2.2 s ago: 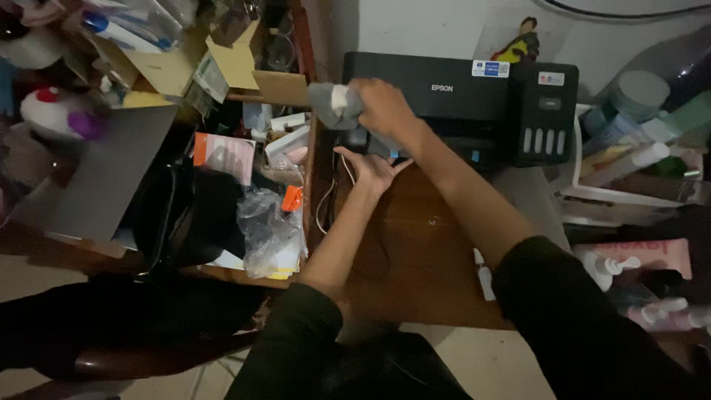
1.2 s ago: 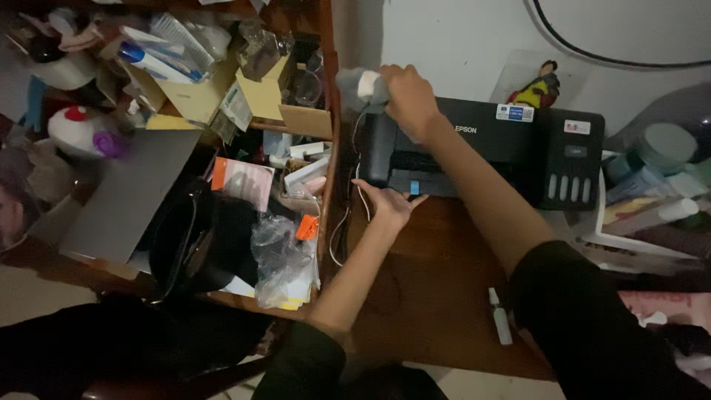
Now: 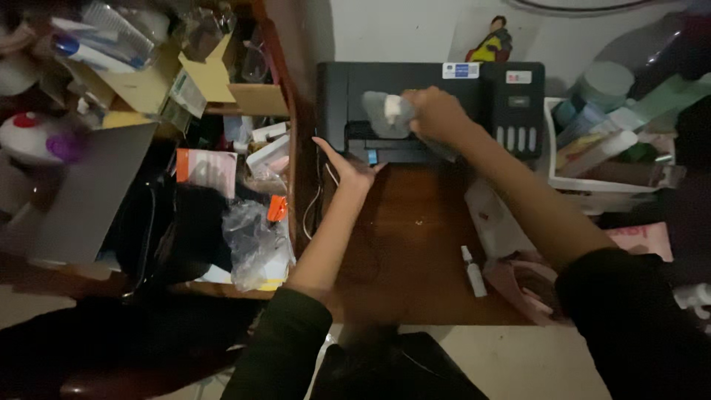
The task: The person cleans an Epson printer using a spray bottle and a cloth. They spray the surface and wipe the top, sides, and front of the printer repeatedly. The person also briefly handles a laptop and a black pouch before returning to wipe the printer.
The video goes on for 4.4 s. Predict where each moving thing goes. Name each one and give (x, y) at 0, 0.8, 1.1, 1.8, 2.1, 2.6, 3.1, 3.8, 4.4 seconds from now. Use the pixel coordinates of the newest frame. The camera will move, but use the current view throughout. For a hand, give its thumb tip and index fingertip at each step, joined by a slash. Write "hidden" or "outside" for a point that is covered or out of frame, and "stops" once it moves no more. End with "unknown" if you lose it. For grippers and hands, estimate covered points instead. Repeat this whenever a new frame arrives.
gray and white koala cloth: (390, 112) (375, 112) (427, 104) (327, 109) (427, 78) (312, 71) (320, 54) (327, 89) (298, 94)
left hand: (313, 140)/(347, 136) (309, 133)/(342, 123) (315, 124)/(339, 127) (314, 131)/(342, 126) (314, 131)/(327, 141) (314, 130)/(348, 107) (313, 132)/(335, 129) (314, 128)/(344, 140) (308, 126)/(344, 150)
right hand: (414, 123)/(406, 105) (398, 127)/(399, 104) (451, 116)/(458, 99) (359, 121)/(351, 97) (440, 100)/(447, 67) (345, 79)/(342, 62) (357, 66)/(347, 44) (356, 100)/(347, 72) (331, 96)/(300, 70)

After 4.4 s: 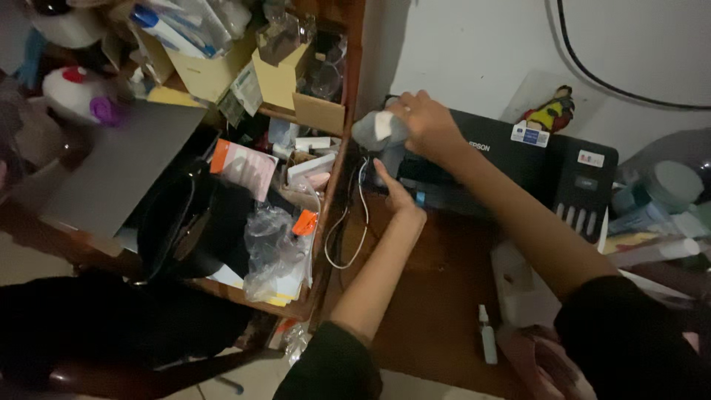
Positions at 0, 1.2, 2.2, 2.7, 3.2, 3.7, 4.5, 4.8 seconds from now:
black Epson printer: (494, 169) (482, 172) (490, 175) (488, 179) (486, 181) (488, 187) (482, 204) (476, 220)
gray and white koala cloth: (379, 130) (531, 152) (568, 178) (565, 176) (553, 172) (566, 187) (612, 180) (612, 216)
left hand: (376, 161)/(398, 189) (378, 166)/(404, 167) (376, 164)/(411, 157) (375, 163)/(412, 162) (374, 168)/(409, 172) (367, 175)/(402, 162) (368, 203)/(394, 221) (368, 222)/(393, 257)
right hand: (409, 139)/(389, 109) (552, 179)/(547, 163) (582, 204)/(593, 173) (570, 203)/(599, 173) (571, 196)/(591, 171) (574, 206)/(601, 179) (611, 191)/(642, 176) (608, 221)/(636, 215)

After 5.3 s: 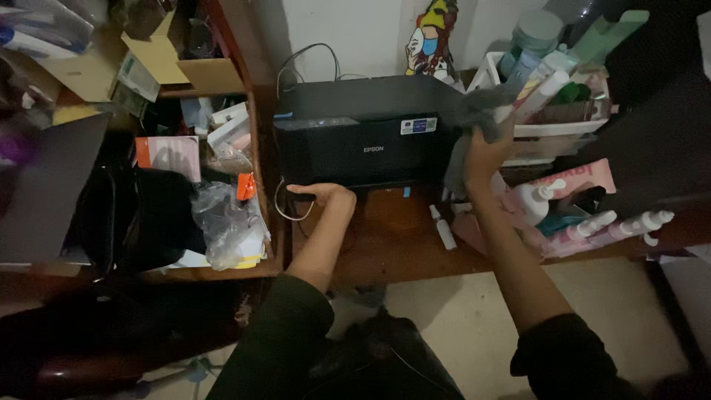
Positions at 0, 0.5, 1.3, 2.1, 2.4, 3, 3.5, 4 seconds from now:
gray and white koala cloth: (478, 120) (471, 164) (461, 200) (460, 189) (433, 241) (431, 264) (394, 177) (389, 114)
left hand: (288, 187)/(327, 197) (290, 212)/(305, 251) (301, 229)/(311, 232) (307, 209)/(316, 209) (318, 197)/(328, 197) (323, 191)/(333, 192) (323, 196)/(332, 196) (328, 185)/(336, 185)
right hand: (475, 124)/(502, 108) (471, 169)/(493, 154) (460, 205)/(474, 192) (457, 189)/(479, 174) (438, 241)/(444, 219) (443, 261)/(430, 244) (401, 184)/(393, 160) (389, 123)/(396, 104)

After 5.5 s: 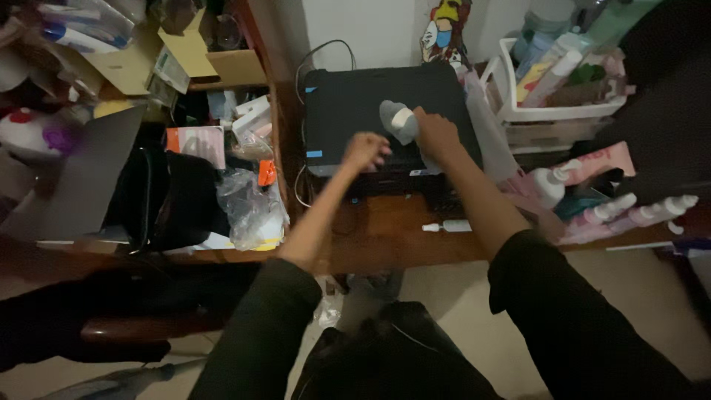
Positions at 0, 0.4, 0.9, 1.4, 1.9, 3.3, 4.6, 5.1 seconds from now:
gray and white koala cloth: (400, 121) (423, 115) (431, 124) (412, 163) (414, 141) (331, 131) (390, 237) (384, 228)
left hand: (377, 138)/(386, 143) (348, 124)/(343, 116) (371, 152)/(362, 138) (391, 169)/(387, 150) (383, 170)/(375, 142) (279, 150)/(280, 146) (376, 200)/(373, 180) (361, 230)/(355, 223)
right hand: (420, 131)/(420, 119) (430, 132)/(438, 111) (435, 138)/(438, 122) (427, 176)/(423, 164) (436, 153)/(433, 131) (350, 150)/(340, 130) (384, 245)/(371, 227) (397, 243)/(393, 238)

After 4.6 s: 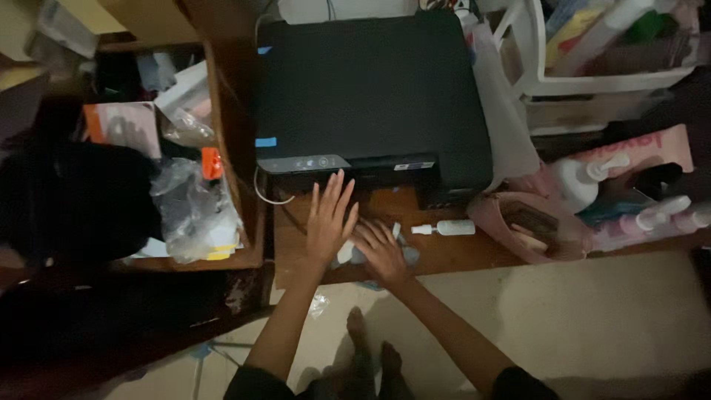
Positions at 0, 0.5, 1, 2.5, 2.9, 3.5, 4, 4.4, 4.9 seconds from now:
gray and white koala cloth: (372, 249) (363, 239) (338, 240) (338, 278) stops
left hand: (355, 204)/(349, 180) (337, 237)/(332, 226) (302, 226)/(296, 222) (359, 209)/(354, 188) (359, 204)/(349, 187) (362, 201)/(363, 193) (357, 176)/(340, 158) (351, 175)/(342, 159) (355, 178)/(347, 162)
right hand: (367, 251)/(351, 231) (382, 250)/(377, 246) (400, 254)/(399, 258) (364, 203)/(371, 190) (374, 195)/(387, 178) (374, 186)/(377, 184) (364, 194)/(369, 186) (367, 194)/(364, 181) (373, 188)/(368, 178)

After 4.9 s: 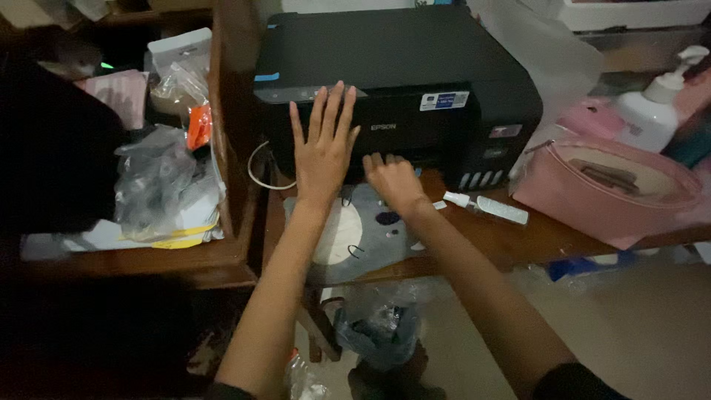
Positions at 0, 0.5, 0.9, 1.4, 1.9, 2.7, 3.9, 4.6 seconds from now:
gray and white koala cloth: (351, 233) (351, 233) (351, 233) (351, 233) (351, 233) (351, 233) (351, 233) (316, 276)
left hand: (360, 132)/(352, 92) (329, 139)/(351, 93) (328, 140)/(348, 92) (330, 172)/(333, 154) (323, 180)/(316, 169) (313, 184)/(314, 174) (335, 315)/(329, 272) (311, 292)/(311, 269)
right hand: (381, 176)/(375, 163) (380, 210)/(365, 186) (388, 249)/(360, 219) (373, 277)/(364, 236) (341, 179)/(349, 159) (371, 172)/(381, 160) (406, 393)/(395, 333) (360, 350)/(377, 332)

